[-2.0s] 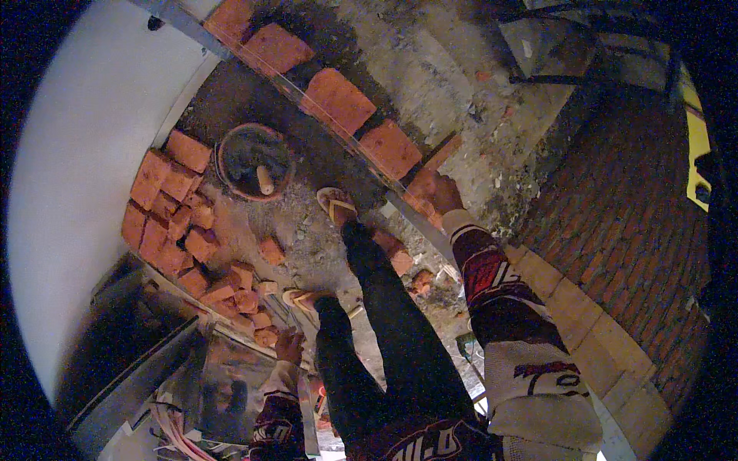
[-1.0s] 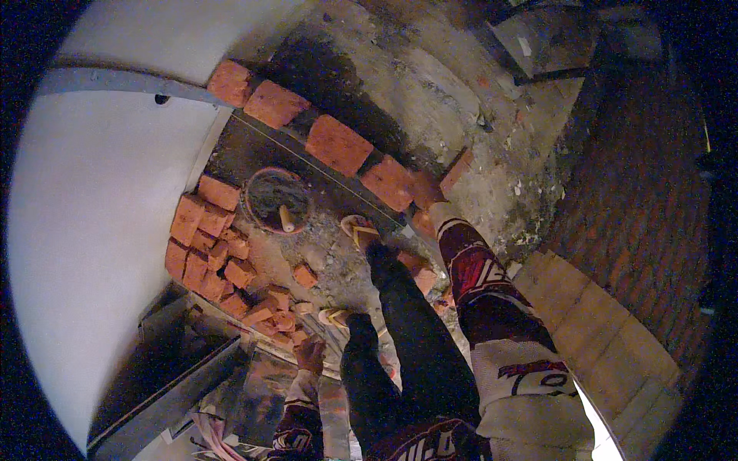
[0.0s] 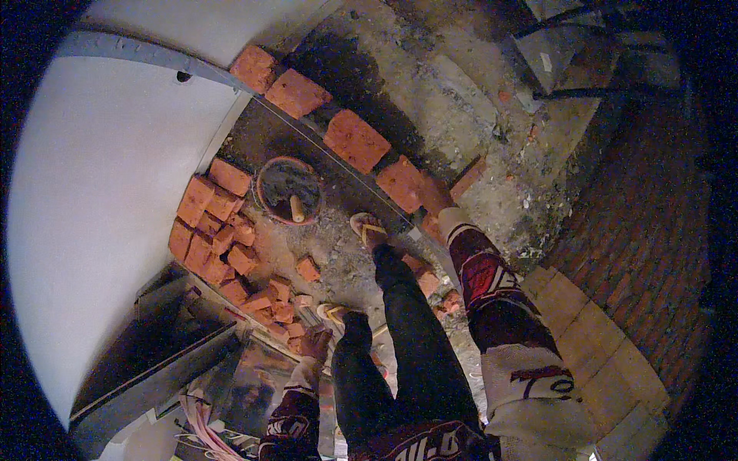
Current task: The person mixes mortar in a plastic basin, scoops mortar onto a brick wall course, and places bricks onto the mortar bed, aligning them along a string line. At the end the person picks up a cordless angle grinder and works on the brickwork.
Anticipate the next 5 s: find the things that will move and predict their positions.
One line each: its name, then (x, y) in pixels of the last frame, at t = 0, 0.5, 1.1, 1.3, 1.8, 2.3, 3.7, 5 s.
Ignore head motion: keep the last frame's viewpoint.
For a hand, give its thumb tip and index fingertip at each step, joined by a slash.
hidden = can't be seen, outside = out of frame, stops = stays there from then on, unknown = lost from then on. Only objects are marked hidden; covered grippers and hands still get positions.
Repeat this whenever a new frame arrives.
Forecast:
wooden-handled trowel: (295, 203) (295, 203) (295, 203) (295, 203) (295, 203) (295, 203) (333, 205) (292, 223)
left hand: (327, 330)/(322, 324) (324, 335)/(319, 332) (328, 335)/(326, 330) (332, 338)/(330, 335) (347, 354)/(337, 351) (396, 373)/(374, 363) (309, 337)/(291, 323) (274, 320)/(269, 302)
right hand: (415, 193)/(423, 177) (430, 216)/(442, 204) (419, 165)/(425, 152) (383, 153)/(390, 141) (379, 146)/(388, 132) (330, 237)/(327, 218) (348, 233)/(354, 227) (332, 329)/(350, 307)

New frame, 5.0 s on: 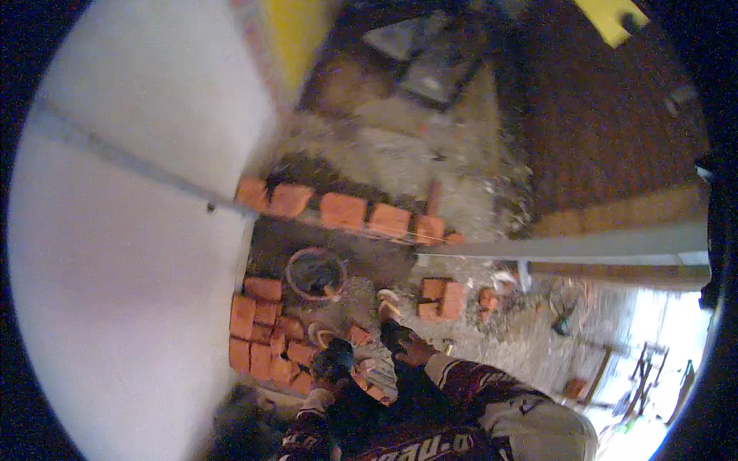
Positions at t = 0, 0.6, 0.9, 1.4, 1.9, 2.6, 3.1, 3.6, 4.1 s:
teal Makita rotary hammer drill: hidden (564, 320) (564, 320) (564, 320) (564, 320) (564, 320) (564, 320) (561, 325) (609, 349)
left hand: (342, 376)/(331, 366) (271, 324)/(268, 316) (257, 268)/(254, 265) (357, 284)/(351, 285) (426, 311)/(419, 309) (521, 299)/(520, 294) (514, 357)/(512, 357) (514, 382)/(509, 380) (480, 427)/(472, 425)
right hand: (391, 353)/(398, 333) (400, 383)/(407, 379) (372, 399)/(368, 398) (429, 410)/(409, 401) (501, 409)/(493, 410) (510, 401)/(502, 404) (546, 347)/(540, 347) (553, 336)/(550, 333) (583, 355)/(581, 349)

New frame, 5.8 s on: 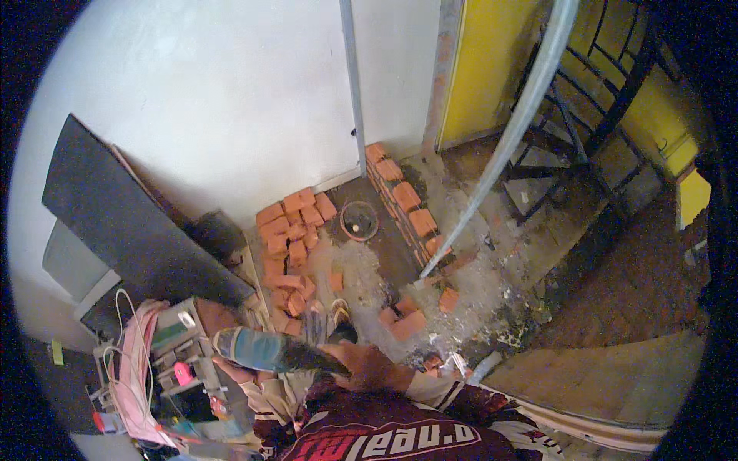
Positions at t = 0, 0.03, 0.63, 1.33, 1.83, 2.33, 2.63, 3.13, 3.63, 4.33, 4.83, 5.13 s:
teal Makita rotary hammer drill: (268, 350) (265, 336) (285, 187) (344, 210) (371, 223) (393, 214) (395, 199) (396, 195) stops
left hand: (213, 364)/(224, 335) (209, 354)/(220, 325) (230, 194)/(244, 183) (299, 202)/(312, 211) (347, 207)/(352, 212) (380, 190)/(383, 199) (385, 174)/(389, 184) (385, 172)/(389, 180) stops
right hand: (336, 382)/(321, 350) (331, 370)/(321, 334) (324, 233)/(340, 199) (362, 227)/(360, 229) (379, 239)/(376, 241) (397, 235)/(392, 236) (399, 223)/(394, 225) (400, 219)/(396, 222) (402, 211)/(399, 215) (401, 214)/(400, 216) (402, 223)/(402, 226) (402, 210)/(402, 213)

